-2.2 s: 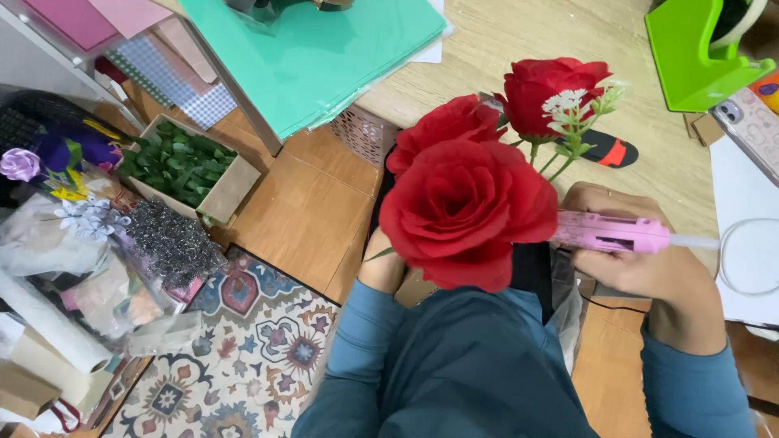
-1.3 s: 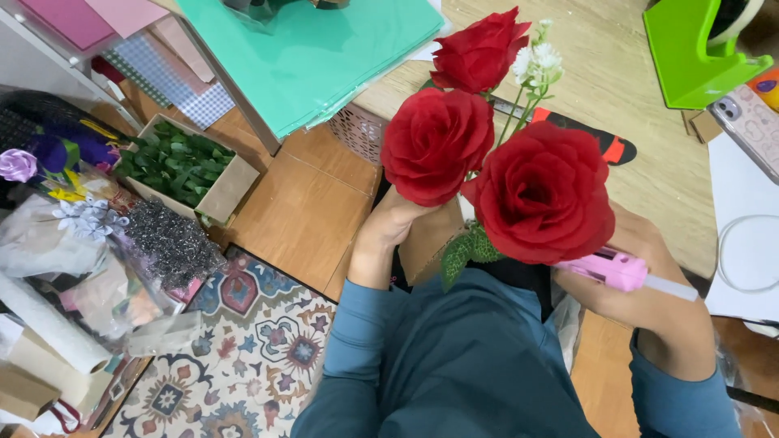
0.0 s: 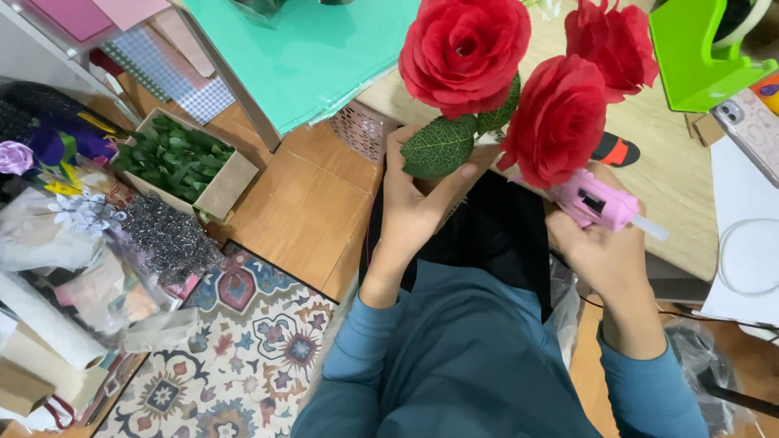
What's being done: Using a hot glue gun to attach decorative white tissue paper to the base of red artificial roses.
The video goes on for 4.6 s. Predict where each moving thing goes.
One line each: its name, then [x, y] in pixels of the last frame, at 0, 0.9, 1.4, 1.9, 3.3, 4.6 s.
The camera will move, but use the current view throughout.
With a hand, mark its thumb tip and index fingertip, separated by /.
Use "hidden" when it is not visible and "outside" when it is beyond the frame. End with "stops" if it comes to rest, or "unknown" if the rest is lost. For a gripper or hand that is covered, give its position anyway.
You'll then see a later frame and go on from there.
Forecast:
red rose bouquet on cardboard base: [487, 128] [450, 122] [429, 106] [432, 107] [502, 140] [542, 163]
pink hot glue gun: [593, 201] [545, 204] [651, 152] [765, 163] outside outside
left hand: [471, 167]/[435, 130] [451, 153]/[411, 112] [418, 139]/[393, 118] [424, 137]/[406, 121] [486, 169]/[452, 119] [524, 194]/[486, 143]
right hand: [558, 216]/[566, 204] [553, 231]/[566, 223] [615, 180]/[632, 155] [729, 204]/[738, 164] [689, 180]/[691, 152] [608, 158]/[623, 156]

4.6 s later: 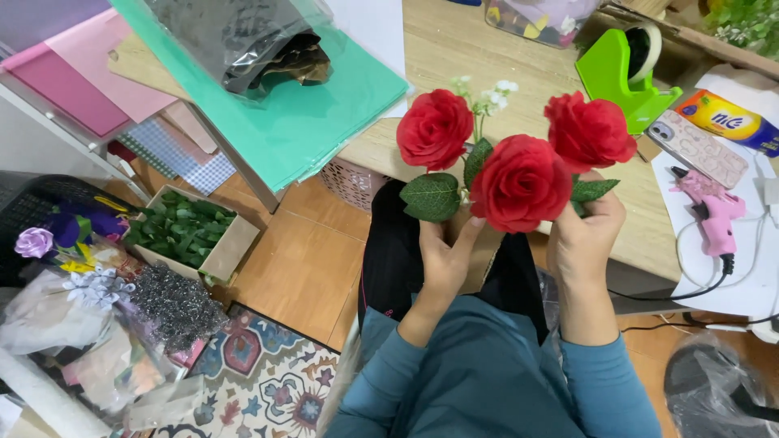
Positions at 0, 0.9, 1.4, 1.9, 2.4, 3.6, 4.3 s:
red rose bouquet on cardboard base: [493, 189] [488, 196] [490, 194] [438, 167] [487, 185] [483, 190] [508, 170]
left hand: [485, 216]/[447, 178] [459, 213]/[448, 179] [468, 216]/[461, 193] [426, 192]/[409, 177] [479, 207]/[456, 185] [488, 215]/[470, 198] [522, 225]/[476, 192]
right hand: [542, 178]/[554, 174] [565, 196]/[579, 154] [575, 200]/[590, 155] [592, 183]/[592, 165] [484, 211]/[489, 183] [489, 205]/[488, 208] [530, 188]/[524, 190]

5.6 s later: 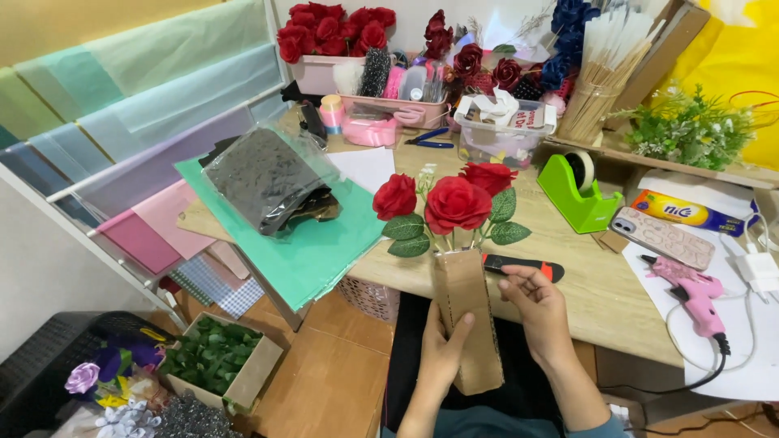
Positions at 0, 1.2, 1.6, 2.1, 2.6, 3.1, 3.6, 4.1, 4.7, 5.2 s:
red rose bouquet on cardboard base: [458, 255] [474, 212] [484, 213] [478, 123] stops
folded white tissue paper piece: hidden hidden hidden hidden hidden hidden outside [562, 49] [547, 84] [516, 168]
left hand: [470, 313]/[460, 290] [486, 241]/[465, 233] [489, 226]/[479, 238] [537, 103]/[535, 121] [548, 65]/[548, 83] [522, 72]/[528, 94] [536, 57]/[540, 80] [569, 48]/[558, 51] [540, 87]/[545, 90] [512, 173]/[518, 181]
right hand: [502, 284]/[503, 270] [508, 268]/[508, 244] [523, 238]/[512, 226] [626, 137]/[603, 124] outside [721, 15]/[718, 9] outside [607, 42]/[595, 44] [611, 84]/[599, 90] [561, 169]/[551, 166]

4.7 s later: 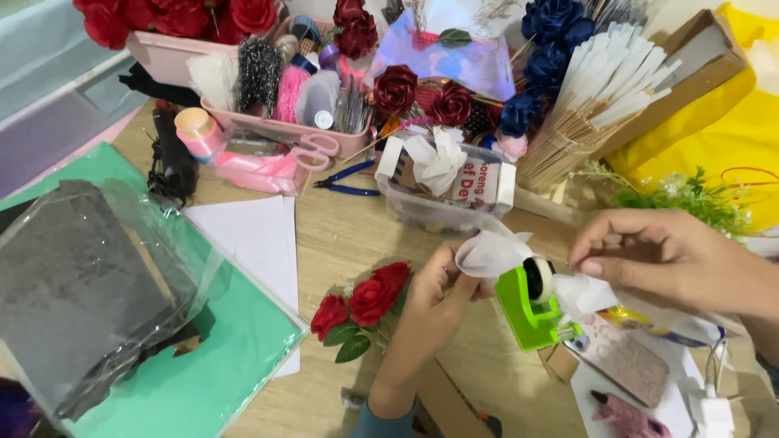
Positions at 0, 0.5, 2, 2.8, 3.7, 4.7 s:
black and red utility knife: [487, 423] [487, 423] outside [483, 418] stops
folded white tissue paper piece: [492, 253] [440, 340] [482, 428] [410, 376] [408, 329] [407, 330]
folded white tissue paper piece: [584, 296] hidden [465, 306] stops
left hand: [479, 265]/[488, 256] [433, 356]/[442, 356] [453, 425]/[457, 417] [395, 400]/[397, 368] [391, 373]/[382, 359] [391, 379]/[389, 353]
right hand: [591, 271]/[571, 270] [501, 366]/[489, 344] outside outside/[468, 405] [394, 338]/[405, 341] [395, 335]/[403, 333]

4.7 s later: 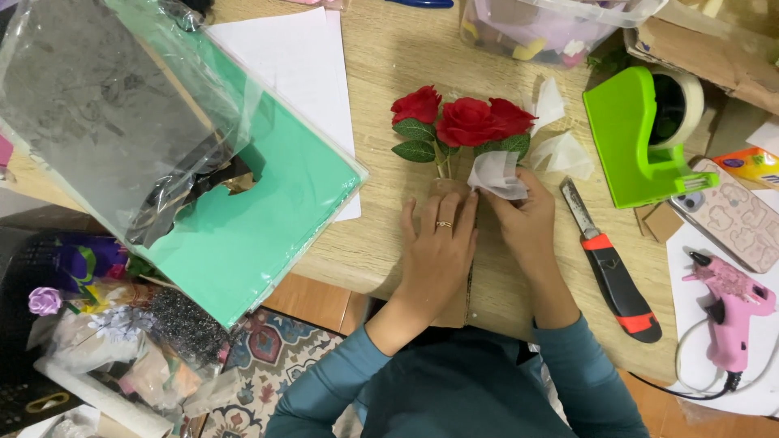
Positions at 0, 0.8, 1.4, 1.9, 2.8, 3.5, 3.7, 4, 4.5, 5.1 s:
folded white tissue paper piece: [497, 174] [505, 176] [504, 175] [506, 175] [500, 166] [496, 160] [497, 161] [498, 165] [496, 165] [474, 155]
left hand: [472, 227]/[474, 198] [471, 223]/[477, 194] [472, 223]/[477, 195] [473, 223]/[479, 194] [471, 226]/[475, 197] [473, 225]/[476, 196] [471, 227]/[473, 196] [469, 226]/[475, 198] [480, 235]/[471, 191] [471, 239]/[455, 181]
right hand: [481, 180]/[491, 178] [702, 156]/[713, 145] [710, 203]/[741, 205] [705, 216]/[701, 216] [485, 199]/[474, 188] [483, 192]/[472, 187] [487, 198]/[475, 186] [492, 200]/[510, 197] [487, 195]/[513, 192] [478, 193]/[508, 175]

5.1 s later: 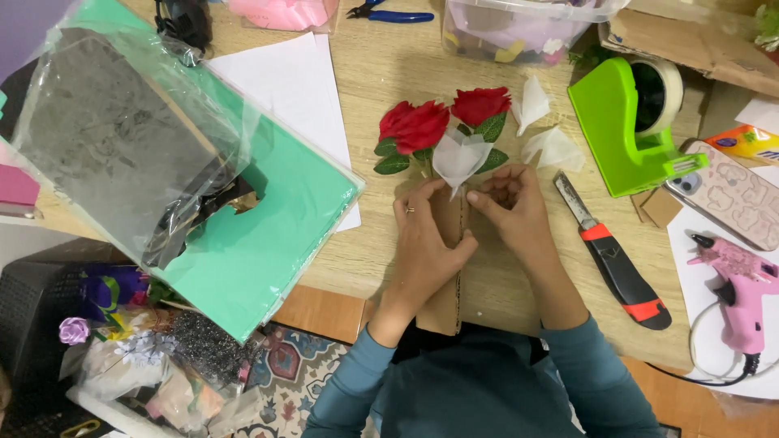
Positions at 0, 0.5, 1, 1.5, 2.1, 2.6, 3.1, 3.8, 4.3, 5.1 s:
red rose bouquet on cardboard base: [443, 189] [478, 210] [436, 190] [425, 196] stops
folded white tissue paper piece: [459, 158] [476, 169] [472, 172] stops
folded white tissue paper piece: [553, 148] [553, 148] [546, 149] [542, 149] [505, 200] [463, 183] [461, 187] [436, 205] [428, 184] [420, 173]
left hand: [465, 239]/[443, 185] [493, 261]/[460, 201] [459, 238]/[450, 197] [453, 233]/[446, 197] [464, 243]/[471, 227] [446, 225]/[455, 226] [458, 237]/[461, 246] [435, 241]/[417, 209] [415, 201]/[415, 198] [428, 217]/[437, 200]
right hand: [468, 194]/[496, 174] [492, 204]/[472, 189] [557, 170]/[549, 151] [555, 158]/[551, 149] [489, 199]/[491, 186] [520, 193]/[483, 185] [455, 228]/[458, 226] [454, 238]/[453, 235] [439, 216]/[445, 214] [439, 205]/[434, 195]

